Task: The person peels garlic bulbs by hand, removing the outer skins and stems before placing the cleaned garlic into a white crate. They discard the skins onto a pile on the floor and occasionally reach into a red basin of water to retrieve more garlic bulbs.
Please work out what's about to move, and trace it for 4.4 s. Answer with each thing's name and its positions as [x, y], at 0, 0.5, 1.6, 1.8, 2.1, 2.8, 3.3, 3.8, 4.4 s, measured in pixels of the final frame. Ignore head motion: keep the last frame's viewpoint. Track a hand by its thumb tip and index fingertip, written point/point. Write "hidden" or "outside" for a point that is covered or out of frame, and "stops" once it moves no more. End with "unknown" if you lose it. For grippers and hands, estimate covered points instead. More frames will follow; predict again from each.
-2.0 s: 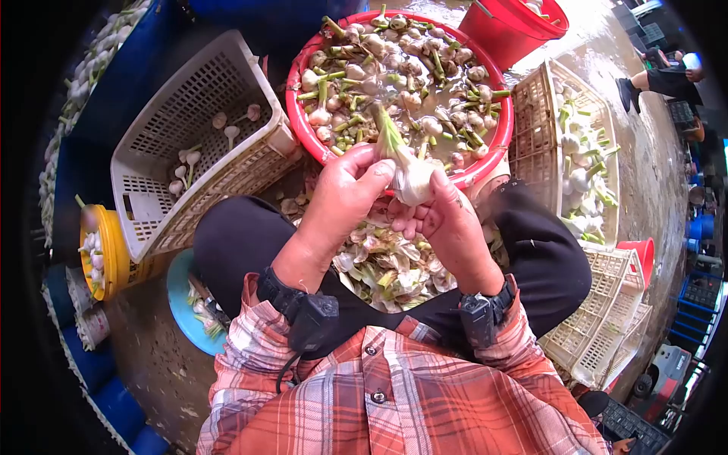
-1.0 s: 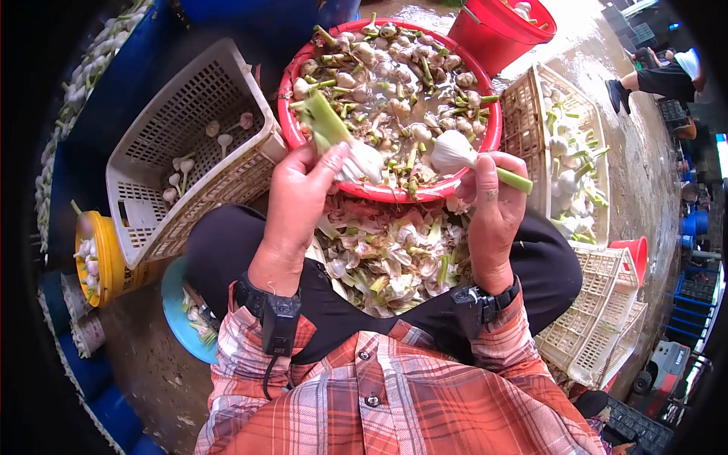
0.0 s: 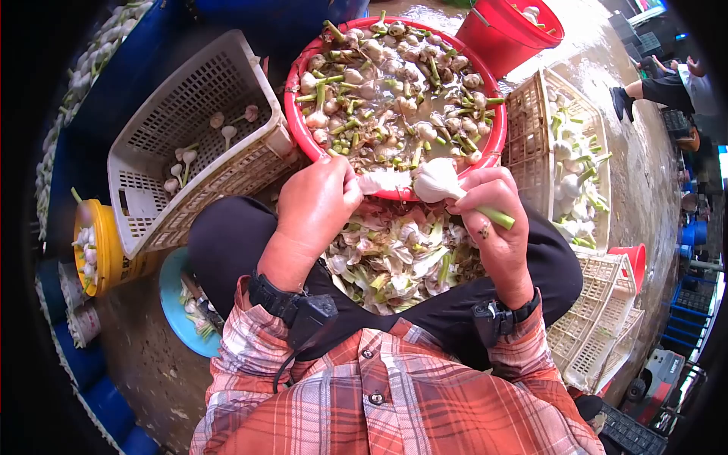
white garlic bulb with green stem: [438, 181] [230, 92] [198, 141] stops
large garlic bulb with green stem: hidden hidden [424, 176] [423, 181] [426, 189] [421, 186] [408, 153] [446, 180] [424, 189]
green and white garlic peel: hidden hidden hidden hidden [391, 150] [384, 143] [358, 131] hidden hidden
left hand: [351, 184]/[342, 182] [385, 214]/[391, 212] [396, 168]/[401, 162] [394, 171]/[405, 160] [391, 175]/[401, 165] [397, 164]/[403, 157] [367, 140]/[371, 128] [414, 198]/[412, 155] [402, 182]/[398, 179]
right hand: [465, 214]/[464, 206] [403, 103]/[410, 65] [418, 208]/[446, 147] [410, 203]/[440, 158] [457, 175]/[419, 167] [445, 175]/[407, 165] [425, 169]/[433, 160] [452, 213]/[459, 199] [428, 223]/[430, 211]

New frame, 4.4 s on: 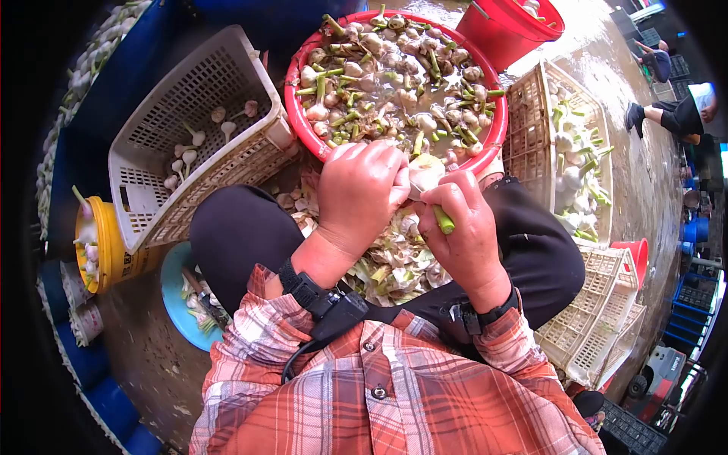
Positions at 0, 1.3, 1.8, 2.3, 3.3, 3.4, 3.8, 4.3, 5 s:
large garlic bulb with green stem: [424, 177] [416, 198] [429, 161] [417, 136] hidden hidden hidden hidden hidden
small garlic bulb with green stem: hidden hidden hidden hidden hidden hidden [426, 109] [412, 165] [417, 162]
left hand: [402, 170]/[398, 167] [413, 186]/[414, 183] [431, 184]/[430, 152] [374, 143]/[391, 140] [388, 140]/[395, 129] [386, 142]/[390, 133] [396, 134]/[393, 107] [388, 148]/[402, 147] [390, 141]/[393, 129]
right hand: [429, 211]/[430, 199] [454, 238]/[460, 241] [446, 195]/[452, 180] [459, 124]/[446, 133] [405, 79]/[422, 78] [398, 84]/[414, 81] [420, 105]/[426, 102] [402, 185]/[421, 138] [418, 167]/[429, 137]

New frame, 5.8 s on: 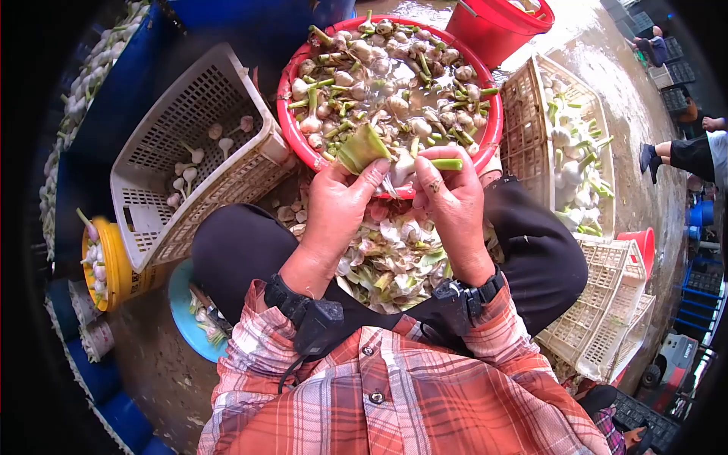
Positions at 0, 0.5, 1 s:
left hand: [382, 160]/[385, 153] [392, 175]/[392, 155] [390, 173]/[385, 170]
right hand: [420, 161]/[421, 152] [419, 198]/[420, 176] [436, 170]/[436, 165]

